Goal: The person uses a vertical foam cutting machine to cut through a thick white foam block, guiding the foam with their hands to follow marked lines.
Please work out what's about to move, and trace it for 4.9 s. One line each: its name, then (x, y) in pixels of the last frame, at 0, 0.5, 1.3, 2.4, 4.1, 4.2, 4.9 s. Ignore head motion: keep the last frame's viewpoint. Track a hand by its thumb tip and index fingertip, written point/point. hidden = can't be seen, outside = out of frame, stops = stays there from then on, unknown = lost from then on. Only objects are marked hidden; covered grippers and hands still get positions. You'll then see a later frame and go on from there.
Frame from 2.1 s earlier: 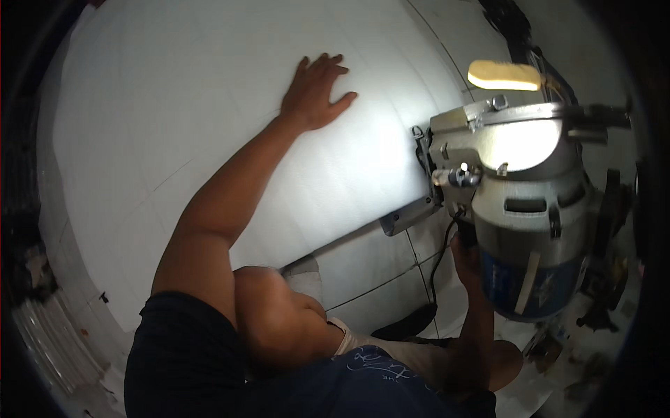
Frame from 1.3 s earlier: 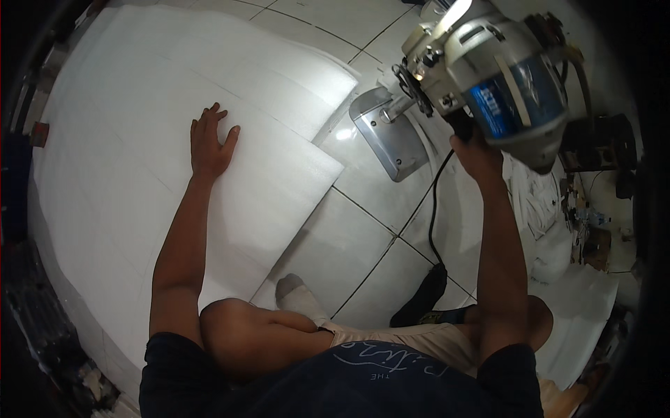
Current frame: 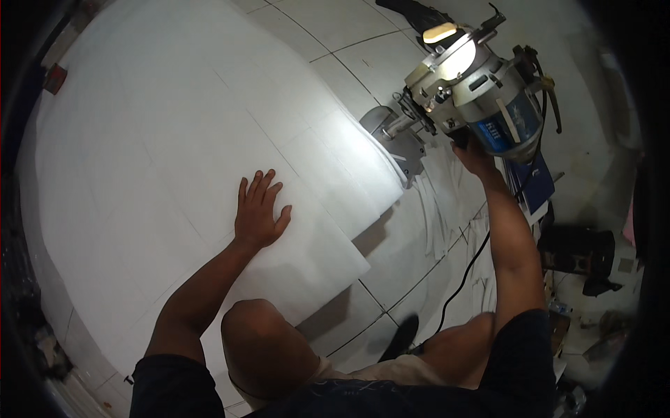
left hand: (285, 206)/(277, 184) (285, 215)/(281, 192) (335, 200)/(305, 187) (345, 194)/(320, 178) (343, 192)/(318, 176) (344, 191)/(319, 176) (346, 188)/(320, 171)
right hand: (453, 145)/(462, 126) (437, 131)/(448, 114) (415, 94)/(408, 78) (413, 64)/(406, 53) (405, 66)/(397, 53) (407, 66)/(399, 54) (406, 76)/(399, 61)

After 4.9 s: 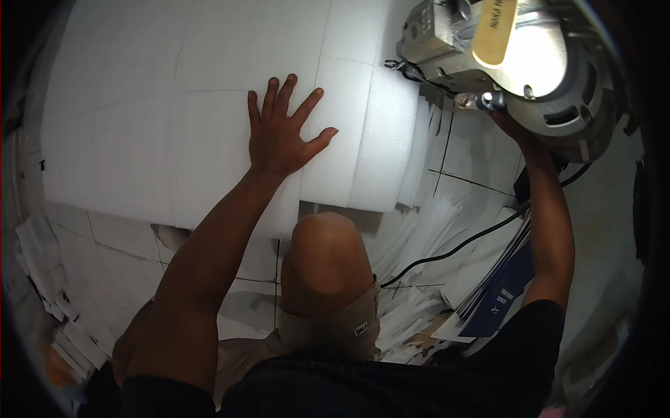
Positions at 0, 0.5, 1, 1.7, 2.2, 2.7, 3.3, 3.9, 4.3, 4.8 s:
right hand: (485, 99)/(492, 77) (487, 90)/(483, 72) (478, 94)/(477, 74) (481, 96)/(486, 91) (472, 84)/(478, 74) (473, 78)/(467, 70) (450, 73)/(453, 57) (446, 79)/(447, 61) (461, 84)/(458, 62) (437, 72)/(445, 58)

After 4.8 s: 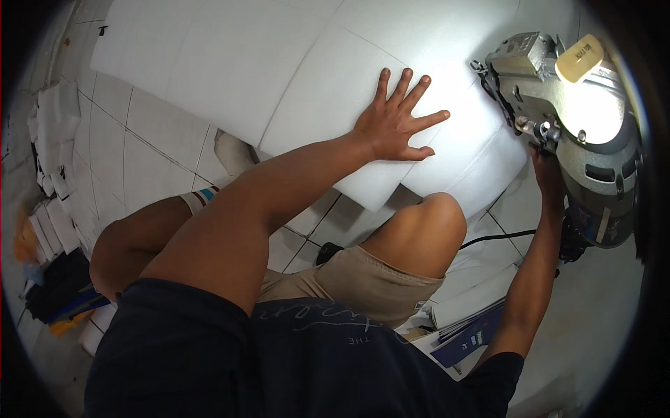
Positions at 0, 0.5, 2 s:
right hand: (531, 141)/(541, 135) (530, 132)/(538, 123) (533, 124)/(539, 111)

